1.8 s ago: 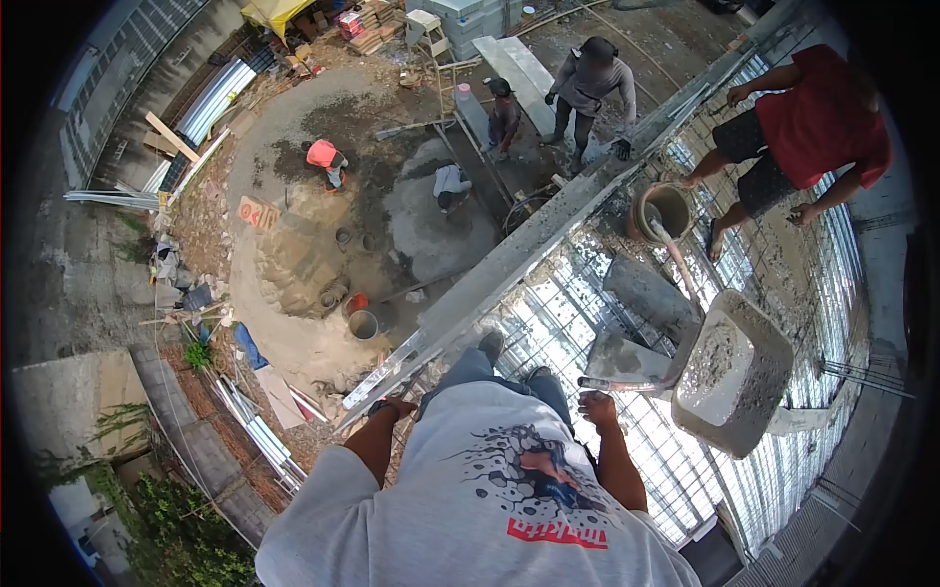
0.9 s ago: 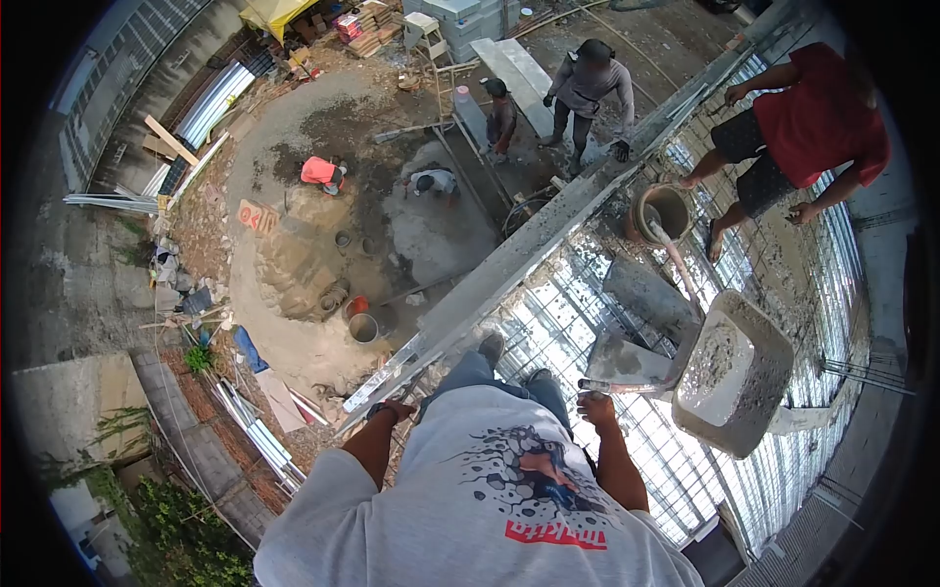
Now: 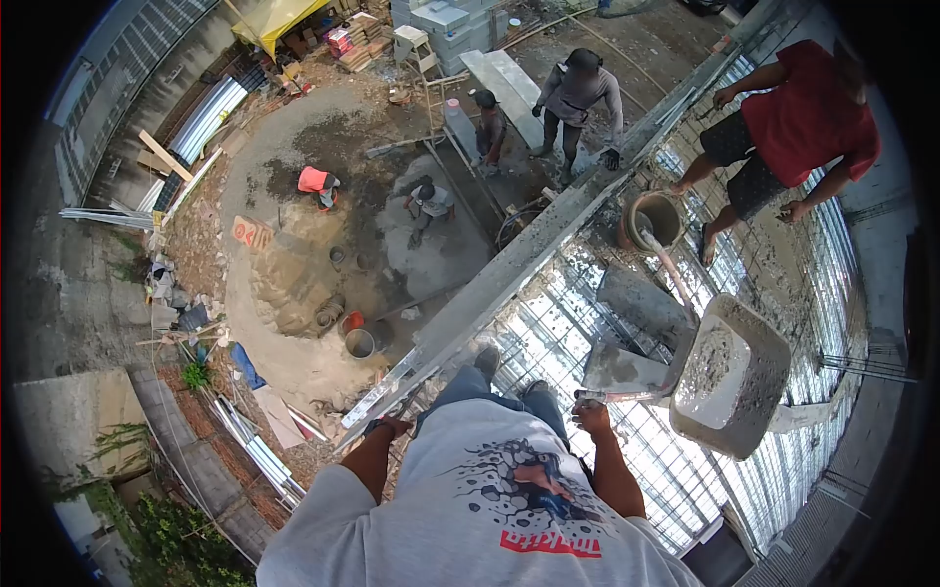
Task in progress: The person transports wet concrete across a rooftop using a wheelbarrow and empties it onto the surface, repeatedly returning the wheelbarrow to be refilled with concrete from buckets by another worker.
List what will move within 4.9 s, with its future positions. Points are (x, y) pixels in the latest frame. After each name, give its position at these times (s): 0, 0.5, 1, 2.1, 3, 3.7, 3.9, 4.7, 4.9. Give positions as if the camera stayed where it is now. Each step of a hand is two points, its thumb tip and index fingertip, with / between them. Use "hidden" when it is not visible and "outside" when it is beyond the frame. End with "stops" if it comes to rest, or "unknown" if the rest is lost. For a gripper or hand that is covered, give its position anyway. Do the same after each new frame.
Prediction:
left hand: (415, 426)/(391, 423) (413, 427)/(393, 431) (416, 428)/(393, 427) (417, 425)/(400, 426) (415, 426)/(394, 427) (410, 433)/(403, 428) (413, 425)/(398, 427) (421, 405)/(413, 400) (462, 342)/(458, 350)
right hand: (576, 408)/(576, 406) (576, 409)/(575, 406) (574, 406)/(575, 403) (573, 402)/(572, 403) (574, 405)/(573, 404) (578, 405)/(576, 405) (578, 403)/(575, 403) (606, 397)/(604, 399) (613, 390)/(611, 389)

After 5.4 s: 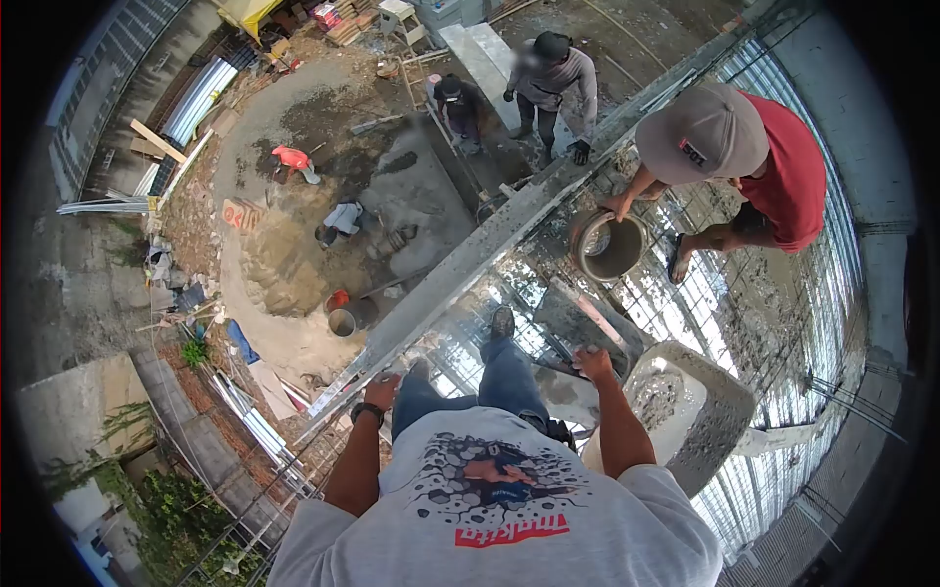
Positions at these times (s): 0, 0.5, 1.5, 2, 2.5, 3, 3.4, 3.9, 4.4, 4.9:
left hand: (398, 375)/(395, 377) (418, 383)/(414, 389) (358, 412)/(361, 418) (361, 397)/(364, 402) (366, 397)/(366, 400) (364, 401)/(364, 408) (363, 397)/(364, 402) (364, 397)/(365, 400) (368, 390)/(365, 394) (406, 362)/(402, 365)
right hand: (577, 354)/(576, 355) (578, 327)/(580, 331) (514, 356)/(515, 356) (513, 359)/(515, 359) (510, 350)/(511, 351) (495, 346)/(498, 347) (499, 355)/(502, 357) (507, 361)/(509, 363) (518, 375)/(520, 374) (568, 363)/(567, 370)

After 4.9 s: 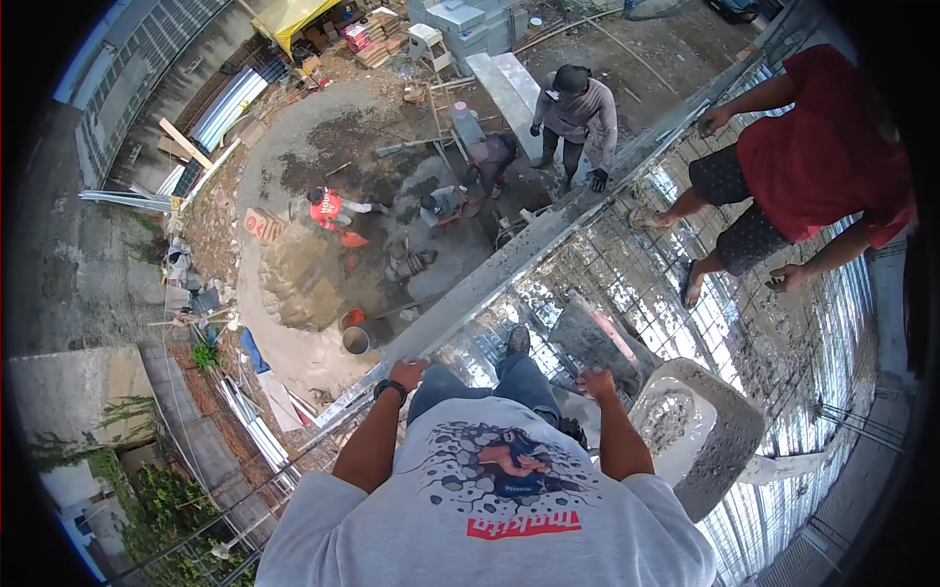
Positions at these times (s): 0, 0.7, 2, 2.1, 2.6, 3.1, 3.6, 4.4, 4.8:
wheelbarrow: (690, 434) (680, 456) (691, 460) (691, 460) (696, 459) (695, 448) (696, 454) stops
left hand: (427, 361)/(422, 365) (394, 355)/(388, 356) (547, 353)/(542, 344) (545, 349)/(541, 339) (545, 317)/(539, 305) (563, 326)/(556, 312) (545, 319)/(541, 305) (565, 329)/(560, 320) (557, 325)/(552, 316)
right hand: (582, 372)/(581, 379) (509, 465)/(510, 465) (518, 491)/(514, 490) (510, 488)/(506, 487) (491, 468)/(487, 467) (529, 477)/(528, 476) (511, 471)/(510, 470) (503, 461)/(499, 461) (513, 467)/(508, 466)

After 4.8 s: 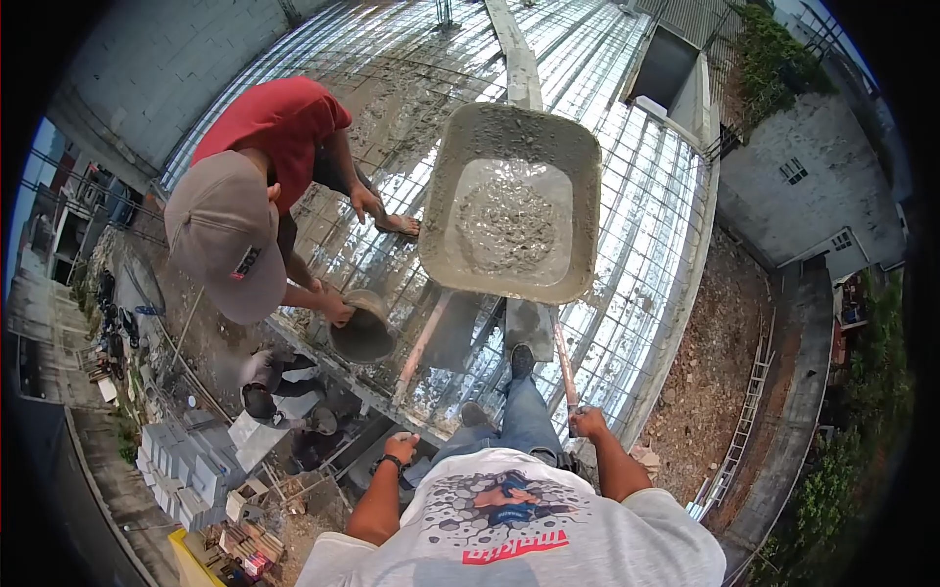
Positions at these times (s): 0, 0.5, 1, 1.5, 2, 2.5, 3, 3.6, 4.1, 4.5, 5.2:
wheelbarrow: (511, 205) (511, 205) (511, 205) (509, 205) (510, 206) (511, 206) (512, 207) (502, 210) (491, 228) stops
left hand: (418, 436)/(414, 437) (418, 434)/(412, 431) (420, 434)/(410, 431) (419, 435)/(412, 434) (420, 437)/(413, 435) (423, 431)/(418, 432) (421, 430)/(415, 432) (423, 429)/(417, 429) (423, 457)/(421, 458) (421, 471)/(424, 473) (423, 466)/(423, 467)
right hand: (570, 417)/(571, 419) (567, 417)/(566, 418) (566, 414)/(566, 416) (565, 416)/(563, 417) (562, 416)/(563, 417) (563, 416)/(564, 418) (562, 416)/(563, 419) (567, 411)/(567, 412) (563, 383)/(564, 380) (528, 368)/(530, 365) (534, 372)/(537, 371)

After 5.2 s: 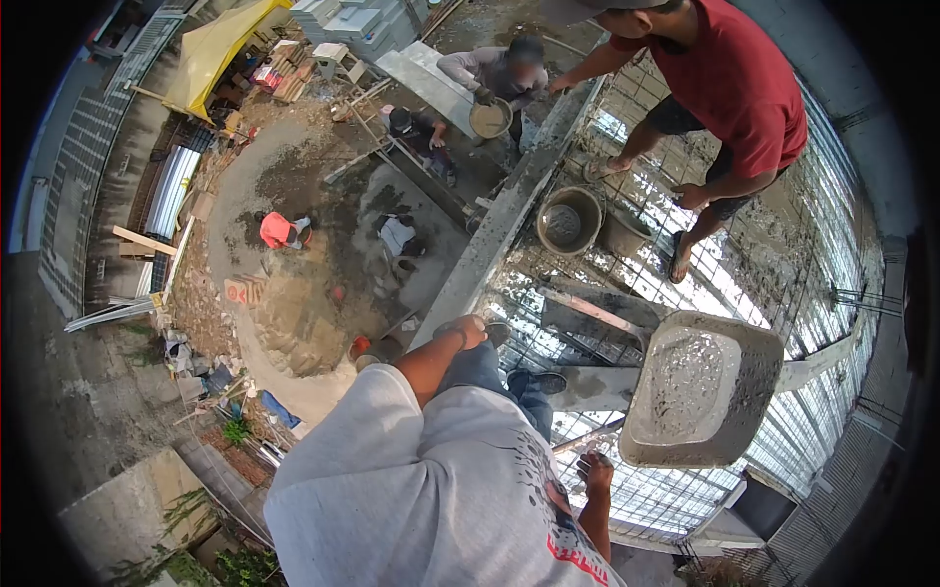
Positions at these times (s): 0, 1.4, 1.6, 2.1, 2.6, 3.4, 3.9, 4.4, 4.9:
wheelbarrow: (698, 389) (711, 402) stops
left hand: (486, 336)/(480, 331) (527, 334)/(518, 325) (521, 326)/(516, 316) (516, 328)/(510, 318) (519, 326)/(515, 319) (527, 336)/(525, 330) stops
right hand: (592, 453)/(590, 452) (540, 469)/(537, 468) (544, 471)/(538, 471) (532, 466)/(530, 465) stops

